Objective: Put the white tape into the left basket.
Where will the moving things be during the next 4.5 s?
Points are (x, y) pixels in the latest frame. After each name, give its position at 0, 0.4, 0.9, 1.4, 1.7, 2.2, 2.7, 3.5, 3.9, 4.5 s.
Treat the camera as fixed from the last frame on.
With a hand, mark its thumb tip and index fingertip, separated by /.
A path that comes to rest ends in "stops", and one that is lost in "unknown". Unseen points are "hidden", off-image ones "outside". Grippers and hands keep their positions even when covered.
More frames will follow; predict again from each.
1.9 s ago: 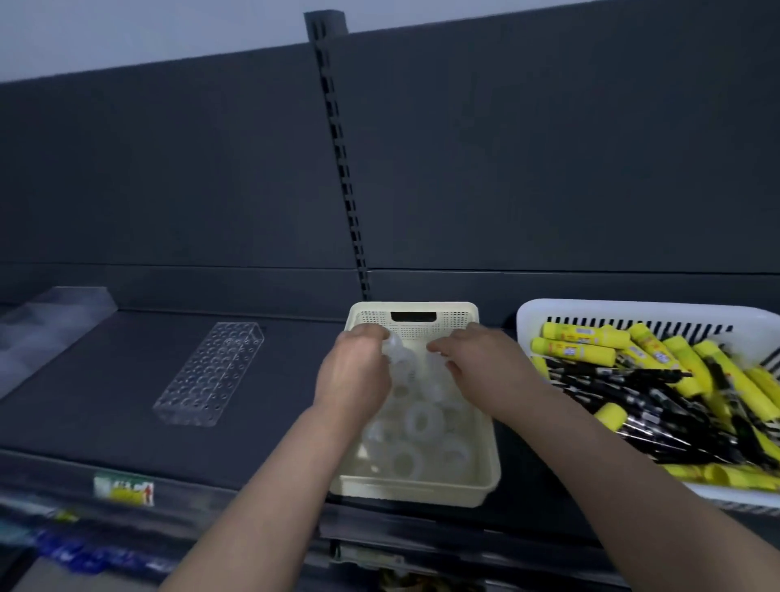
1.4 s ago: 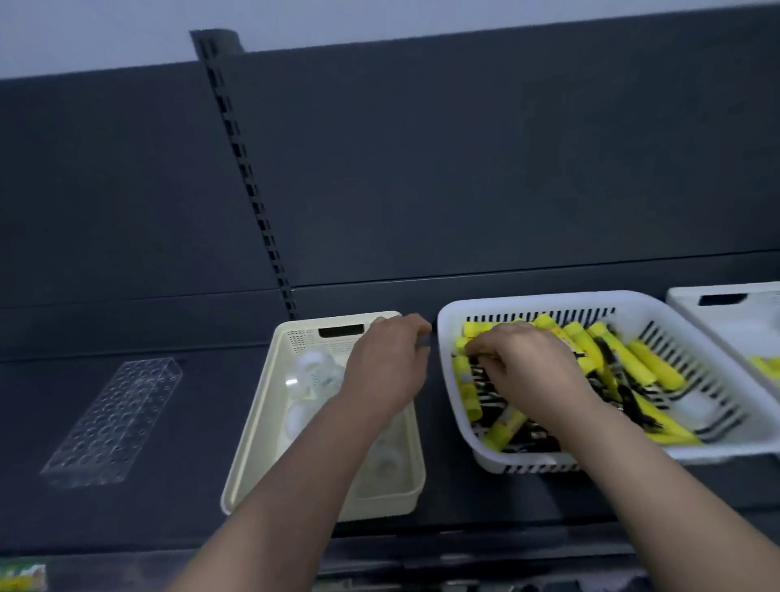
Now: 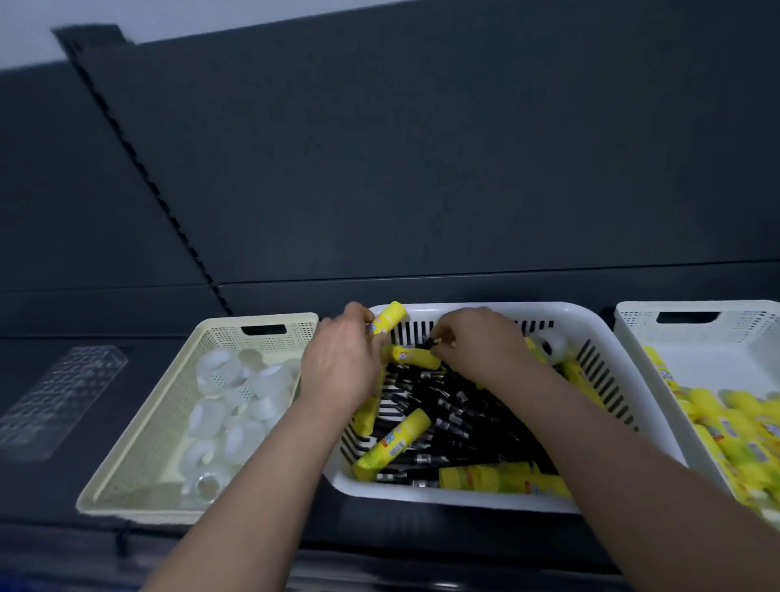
yellow glue stick: (385, 321) (298, 335) (235, 347) (634, 359) outside outside hidden hidden hidden hidden
yellow glue stick: (416, 356) (387, 344) (323, 357) (729, 388) outside hidden hidden hidden hidden hidden
yellow glue stick: hidden hidden hidden (453, 352) (453, 352) (453, 352) (459, 358) (470, 366) (413, 322) (445, 313)
yellow glue stick: hidden hidden hidden hidden (488, 359) (488, 359) (488, 359) (488, 359) (474, 358) (496, 331)
left hand: (381, 324)/(366, 311) (315, 336)/(301, 322) (294, 336)/(282, 328) (612, 354)/(593, 339) (718, 359)/(688, 342) (702, 357)/(688, 353) (543, 333)/(539, 331) (442, 351)/(480, 347) (403, 330)/(395, 324) (445, 317)/(432, 302)
right hand: (430, 339)/(434, 335) (395, 333)/(393, 299) (350, 321)/(355, 281) (716, 338)/(725, 300) (774, 372)/(762, 338) outside/(777, 358) (646, 371)/(622, 347) (575, 376)/(555, 357) (486, 337)/(480, 331) (503, 323)/(500, 298)

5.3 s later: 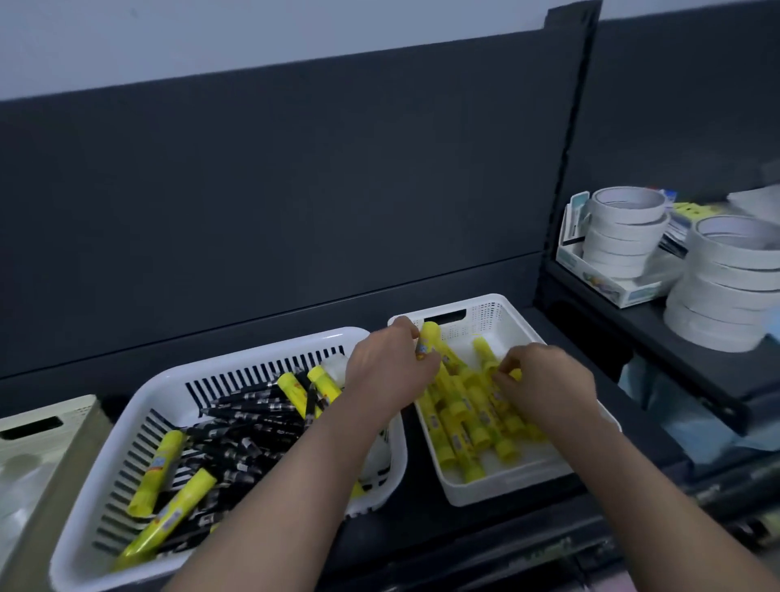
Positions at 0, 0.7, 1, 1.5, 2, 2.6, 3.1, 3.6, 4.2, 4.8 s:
yellow glue stick: (297, 395) (297, 395) (297, 395) (303, 408) (237, 381) (263, 362) (412, 352) (472, 355) hidden hidden
yellow glue stick: (327, 386) (327, 386) (327, 386) (327, 386) (319, 382) (302, 370) (510, 357) (507, 369) hidden hidden
white tape roll: (336, 372) (336, 372) (336, 372) (336, 372) (336, 372) (336, 372) (336, 372) (336, 372) (335, 383) (229, 378)
white tape roll: (369, 454) (369, 454) (369, 454) (369, 454) (369, 454) (369, 454) (369, 454) (369, 454) (369, 454) (262, 408)
left hand: (430, 346)/(415, 331) (346, 352)/(348, 354) (285, 392)/(289, 385) (273, 402)/(302, 384) (223, 390)/(210, 394) (252, 372)/(240, 374) (413, 353)/(401, 347) (479, 354)/(455, 366) (314, 383)/(326, 364) (215, 377)/(212, 377)
right hand: (500, 369)/(500, 371) (444, 369)/(435, 360) (370, 386)/(362, 381) (367, 393)/(363, 385) (334, 385)/(326, 369) (304, 375)/(309, 359) (513, 362)/(512, 343) (508, 361)/(494, 349) (392, 379)/(385, 371) (254, 408)/(258, 383)

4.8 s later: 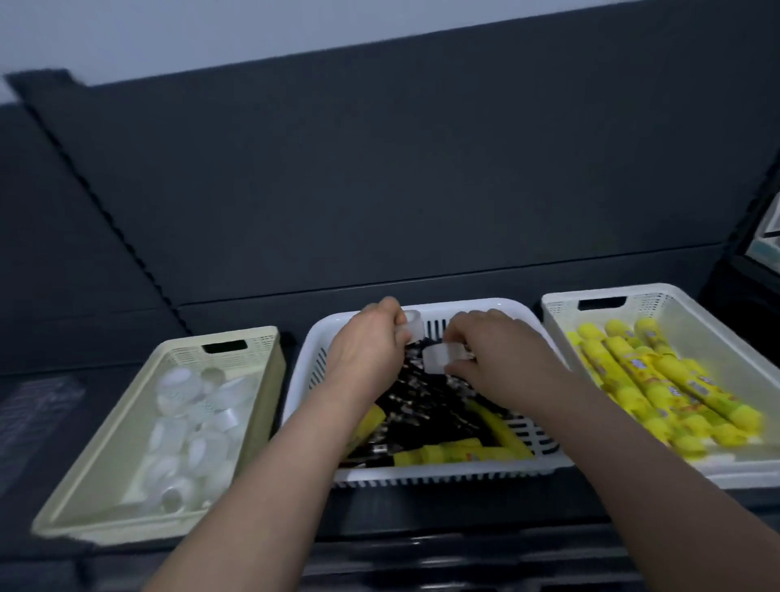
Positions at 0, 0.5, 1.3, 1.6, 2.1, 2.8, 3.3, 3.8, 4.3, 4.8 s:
yellow glue stick: (366, 427) (366, 427) (366, 427) (357, 434) (393, 378) (499, 351) (616, 346) hidden hidden hidden
yellow glue stick: (500, 430) (500, 430) (500, 430) (500, 430) (483, 410) (612, 332) (690, 373) hidden hidden hidden
yellow glue stick: (518, 370) (518, 370) (518, 370) (518, 370) (518, 370) (518, 370) (518, 370) (518, 370) (517, 390) (462, 327)
white tape roll: (412, 326) (179, 399) hidden hidden hidden hidden hidden hidden hidden hidden
white tape roll: (442, 358) (208, 413) hidden hidden hidden hidden hidden hidden hidden hidden
left hand: (400, 322)/(398, 322) (172, 401)/(173, 400) (326, 375)/(328, 377) (376, 423)/(356, 413) (409, 352)/(402, 347) (515, 317)/(503, 302) (622, 333)/(591, 322) (476, 337)/(480, 336) (512, 374)/(535, 369) (465, 315)/(460, 316)
right hand: (442, 355)/(443, 333) (200, 424)/(205, 404) (388, 368)/(374, 365) (473, 364)/(458, 361) (496, 407)/(494, 403) (617, 339)/(635, 327) (687, 366)/(676, 352) (553, 354)/(536, 349) (581, 372)/(566, 363) (499, 440)/(490, 430)

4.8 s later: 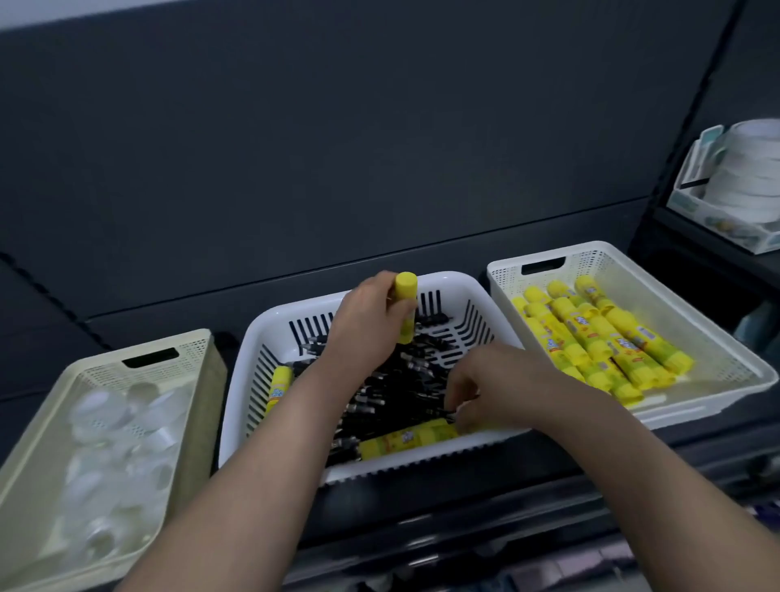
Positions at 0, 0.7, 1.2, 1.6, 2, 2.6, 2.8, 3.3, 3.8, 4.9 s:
yellow glue stick: (406, 308) (355, 329) (317, 332) (308, 322) (427, 301) (556, 296) hidden hidden hidden hidden
yellow glue stick: (402, 441) (376, 434) (343, 437) (370, 395) (516, 294) (644, 316) hidden hidden hidden hidden
yellow glue stick: (441, 432) (441, 432) (441, 432) (441, 432) (441, 432) (441, 432) (441, 432) (441, 432) (386, 406) (359, 324)
yellow glue stick: (278, 388) (278, 388) (278, 388) (278, 388) (278, 388) (278, 388) (278, 388) (278, 388) (278, 388) (279, 304)
left hand: (408, 295)/(403, 296) (355, 313)/(345, 321) (315, 318)/(310, 325) (307, 304)/(300, 316) (419, 269)/(417, 262) (568, 281)/(538, 286) (519, 269)/(509, 269) (398, 376)/(394, 368) (385, 410)/(363, 413) (261, 306)/(252, 303)
right hand: (452, 417)/(443, 409) (392, 437)/(365, 405) (342, 434)/(326, 412) (367, 388)/(350, 365) (530, 292)/(538, 272) (635, 329)/(621, 319) (610, 310)/(584, 303) (448, 336)/(433, 335) (415, 333)/(400, 328) (319, 320)/(333, 282)

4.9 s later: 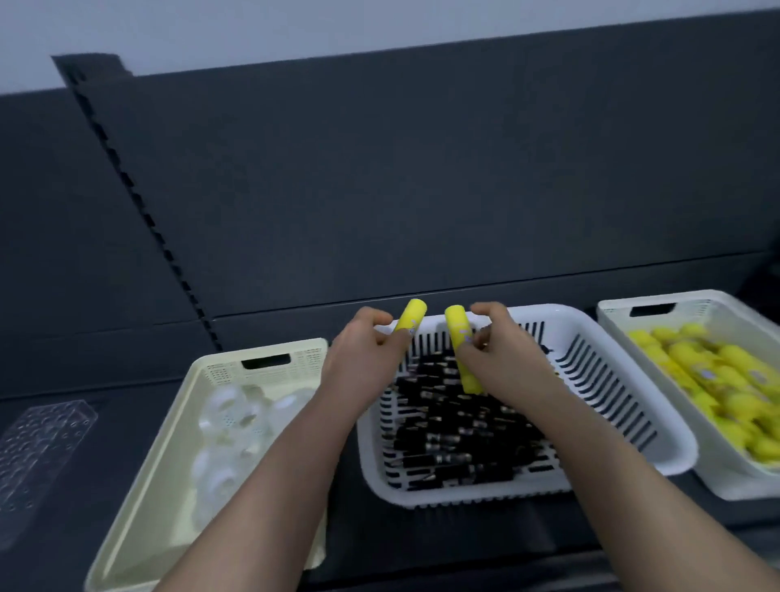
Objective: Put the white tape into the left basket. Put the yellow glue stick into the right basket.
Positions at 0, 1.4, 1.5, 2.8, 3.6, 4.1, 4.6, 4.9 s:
cream plastic basket: (225, 464) (225, 464) (225, 464) (247, 462) outside outside outside outside
left hand: (408, 321)/(392, 317) (602, 338)/(605, 346) (570, 346)/(570, 350) (167, 455)/(167, 429) outside unknown
right hand: (459, 340)/(469, 305) (672, 349)/(651, 341) (637, 357)/(618, 347) (290, 437)/(326, 386) outside outside outside outside

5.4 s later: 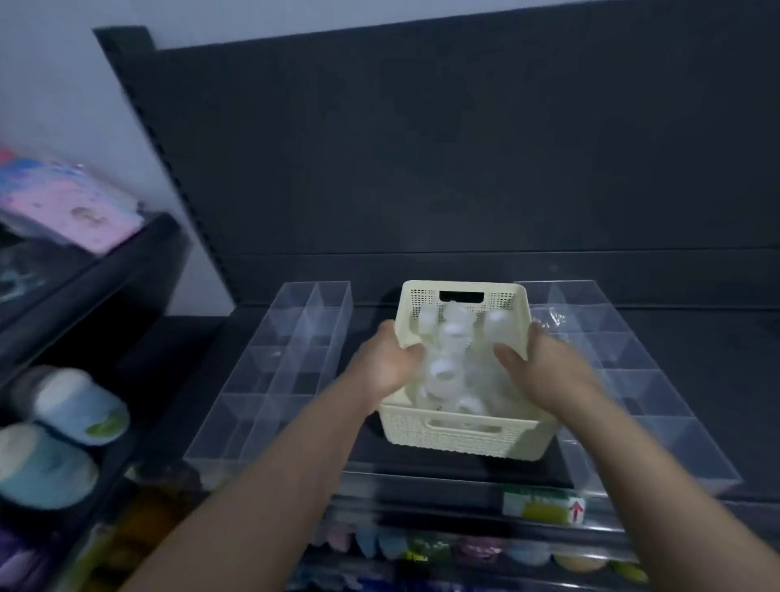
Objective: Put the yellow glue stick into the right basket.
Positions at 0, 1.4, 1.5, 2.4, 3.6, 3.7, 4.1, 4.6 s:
cream plastic basket: (463, 369) (430, 351) stops
clear compartment tray: (278, 372) (273, 379) (272, 377) (264, 359) stops
white tape roll: hidden (430, 312) (430, 312) (441, 311) (380, 299) (382, 299) (339, 281) (290, 269)
white tape roll: hidden hidden hidden (383, 345) (383, 345) (383, 345) (379, 321) (277, 261)
left hand: (419, 341)/(408, 331) (323, 347)/(315, 319) (326, 346)/(315, 318) (440, 313)/(432, 317) (377, 285)/(371, 285) (379, 284)/(373, 284) (337, 267)/(333, 264) (284, 254)/(287, 247)
right hand: (498, 340)/(529, 327) (383, 347)/(368, 330) (377, 336)/(371, 324) (482, 354)/(475, 337) (418, 335)/(419, 327) (416, 331)/(415, 330) (418, 327)/(420, 333) (339, 274)/(342, 256)

